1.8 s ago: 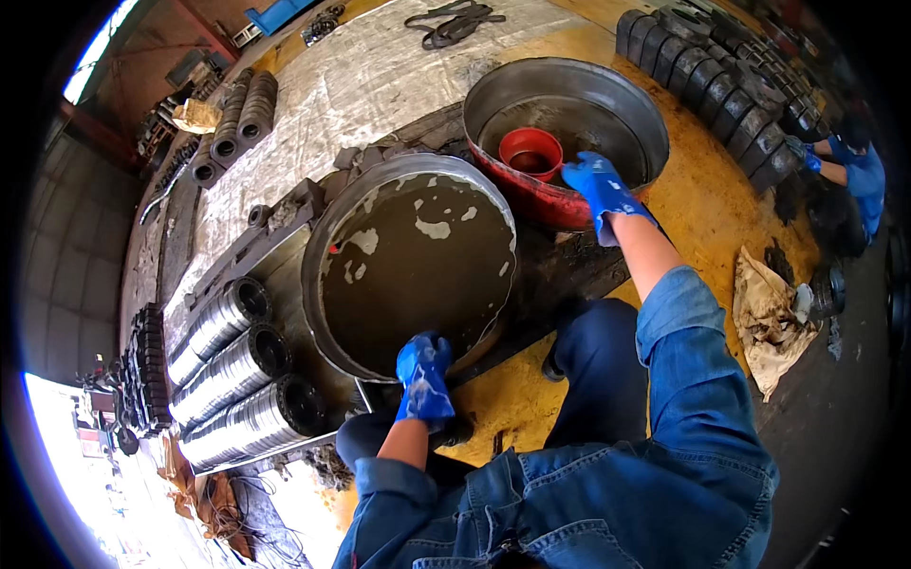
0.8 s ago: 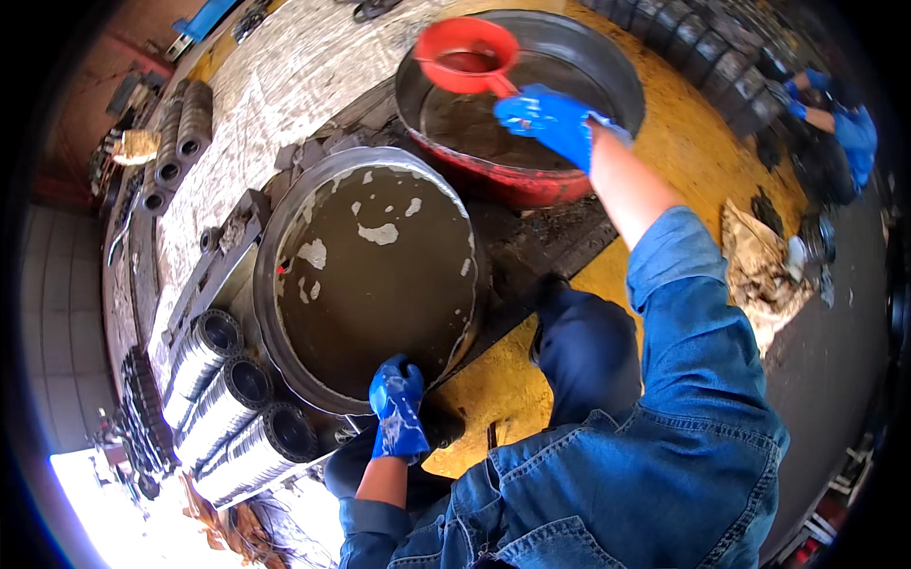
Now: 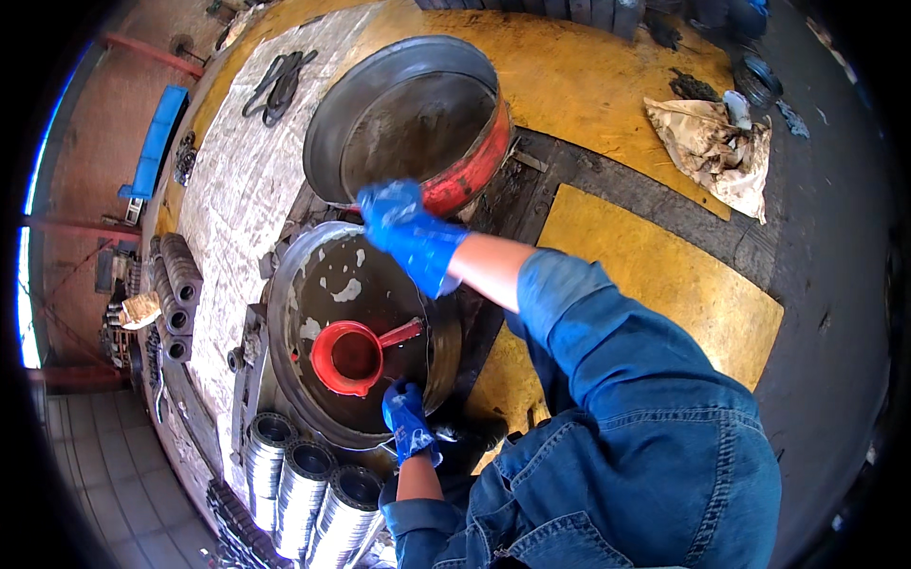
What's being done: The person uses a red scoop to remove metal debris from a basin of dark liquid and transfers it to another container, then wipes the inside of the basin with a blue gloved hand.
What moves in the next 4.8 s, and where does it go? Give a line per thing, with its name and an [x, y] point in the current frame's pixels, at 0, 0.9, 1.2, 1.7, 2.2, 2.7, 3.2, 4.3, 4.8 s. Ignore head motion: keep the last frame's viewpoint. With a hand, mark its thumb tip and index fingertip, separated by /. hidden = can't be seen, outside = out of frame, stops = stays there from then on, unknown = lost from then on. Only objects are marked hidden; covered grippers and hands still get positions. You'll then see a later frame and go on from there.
red plastic scoop: [349, 357] [349, 357] [349, 357] [349, 357] [349, 357] [333, 395] [325, 334] [349, 300] [334, 324]
left hand: [411, 385]/[410, 382] [413, 392]/[407, 388] [412, 391]/[406, 386] [417, 397]/[413, 392] [417, 374]/[419, 379] [436, 383]/[440, 379] [430, 369]/[433, 369] [417, 386]/[417, 387] [418, 387]/[420, 385]
right hand: [369, 213]/[372, 212] [439, 171]/[440, 154] [446, 169]/[446, 161] [435, 174]/[431, 172] [352, 339]/[339, 315] [365, 364]/[365, 353] [361, 341]/[366, 344] [387, 318]/[392, 320] [375, 339]/[376, 333]

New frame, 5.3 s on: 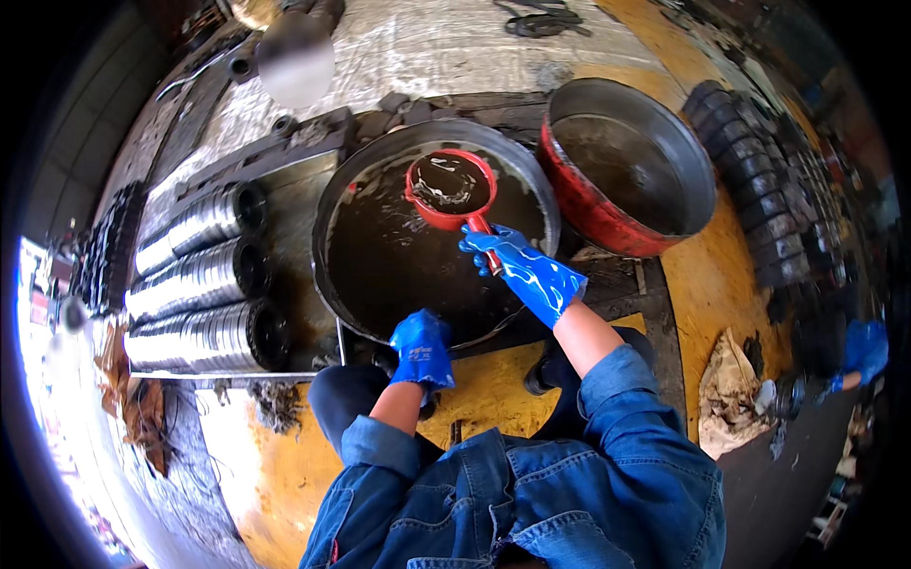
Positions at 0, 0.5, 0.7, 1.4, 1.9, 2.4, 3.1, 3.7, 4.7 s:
red plastic scoop: [451, 188] [603, 123] [635, 156] [678, 173] [634, 124] [490, 180] [458, 214] [459, 192] [648, 181]
right hand: [469, 236]/[464, 229] [602, 168]/[594, 165] [637, 183]/[624, 179] [671, 212]/[671, 213] [645, 167]/[636, 164] [513, 225]/[516, 217] [473, 250]/[470, 250] [474, 235]/[470, 233] [649, 202]/[646, 199]

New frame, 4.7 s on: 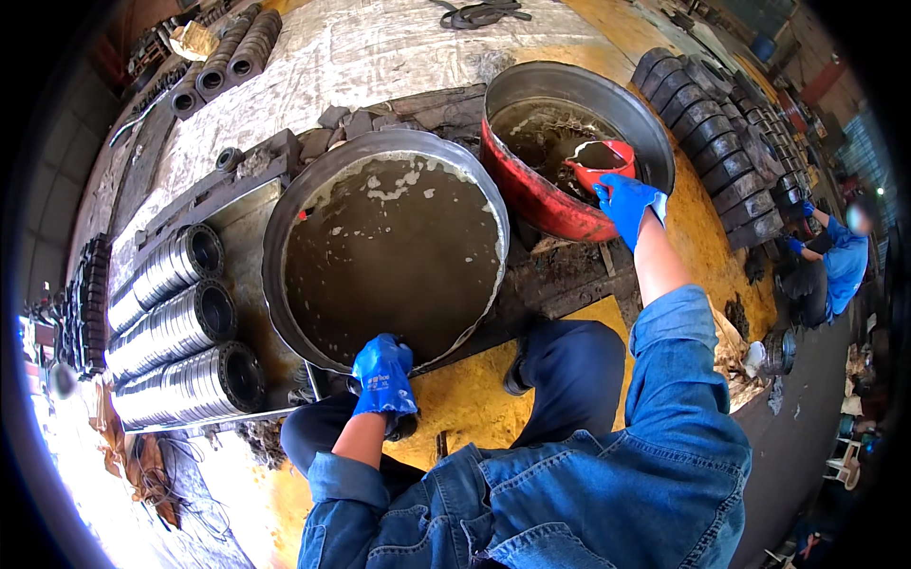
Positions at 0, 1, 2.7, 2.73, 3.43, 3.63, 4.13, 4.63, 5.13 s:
red plastic scoop: [602, 164] [617, 128] [391, 261] [391, 261] [391, 261] [391, 261] [391, 261] [391, 261] [384, 254]
left hand: [401, 345]/[395, 343] [400, 343]/[396, 344] [381, 355]/[376, 351] [380, 356]/[375, 352] [386, 352]/[381, 346] [387, 354]/[383, 349] [383, 354]/[378, 349] [389, 352]/[383, 348] [392, 343]/[390, 341]
right hand: [607, 185]/[603, 181] [621, 170]/[613, 166] [494, 170]/[493, 165] [493, 170]/[492, 165] [486, 194]/[492, 178] [486, 183]/[487, 174] [491, 181]/[489, 172] [493, 168]/[496, 158] [429, 286]/[436, 274]

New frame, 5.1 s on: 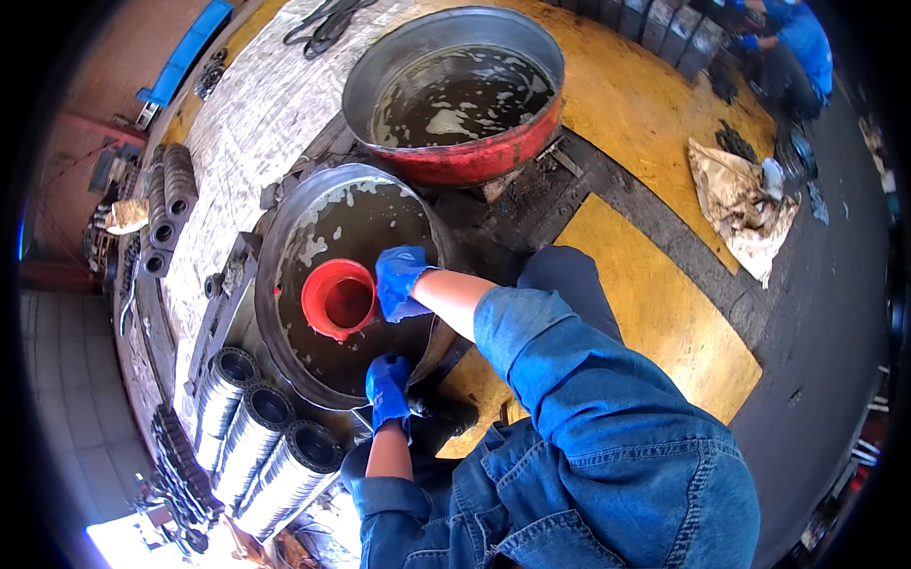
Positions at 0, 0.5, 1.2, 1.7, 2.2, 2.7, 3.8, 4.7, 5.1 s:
red plastic scoop: [340, 299] [334, 285] [359, 213] [350, 256] [322, 263] [319, 164] [485, 55] [351, 194] [347, 245]
right hand: [391, 300]/[394, 286] [390, 308]/[398, 303] [409, 240]/[408, 227] [382, 271]/[381, 277] [362, 287]/[362, 293] [365, 193]/[358, 197] [517, 88]/[521, 81] [395, 210]/[399, 192] [380, 269]/[380, 268]

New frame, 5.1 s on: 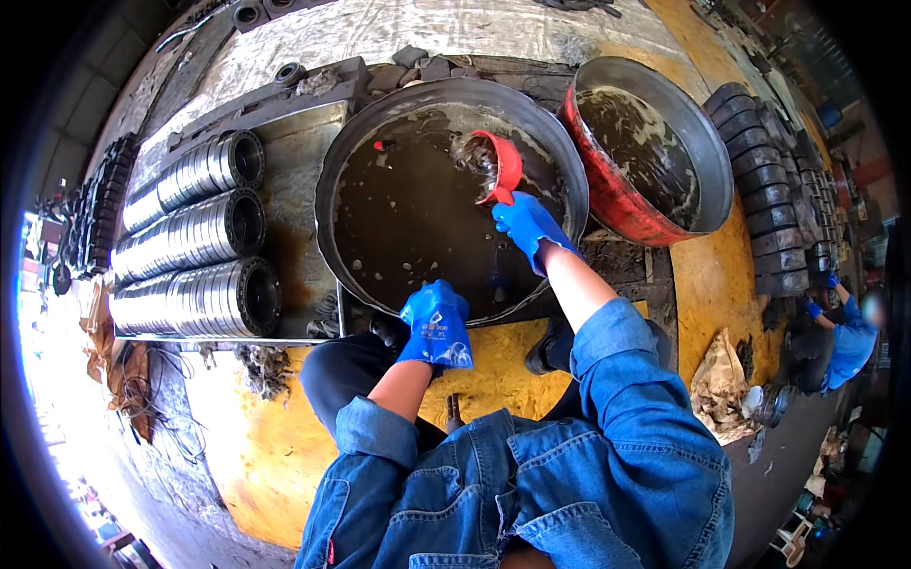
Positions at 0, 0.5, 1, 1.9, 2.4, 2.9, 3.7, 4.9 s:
red plastic scoop: [492, 165] [465, 162] [594, 100] [705, 130] [734, 56] [586, 140] [458, 187] [640, 123]
right hand: [496, 209]/[493, 207] [493, 205]/[485, 205] [616, 150]/[601, 143] [709, 158]/[709, 163] [751, 112]/[758, 108] [591, 187]/[582, 189] [475, 225]/[470, 227] [659, 161]/[647, 157]

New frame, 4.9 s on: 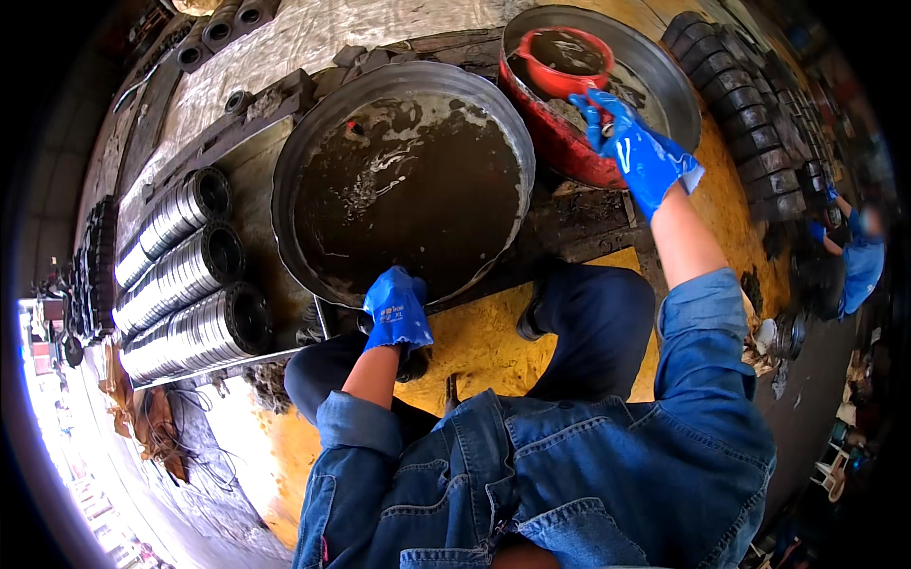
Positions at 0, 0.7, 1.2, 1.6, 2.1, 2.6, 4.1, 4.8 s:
red plastic scoop: [567, 61] [644, 71] [483, 58] [460, 127] [406, 168] [412, 136] [594, 36] [436, 147]
right hand: [596, 95]/[584, 95] [662, 107]/[664, 103] [541, 99]/[531, 101] [482, 171]/[490, 163] [435, 192]/[430, 192] [454, 173]/[443, 174] [623, 83]/[618, 83] [450, 186]/[450, 186]

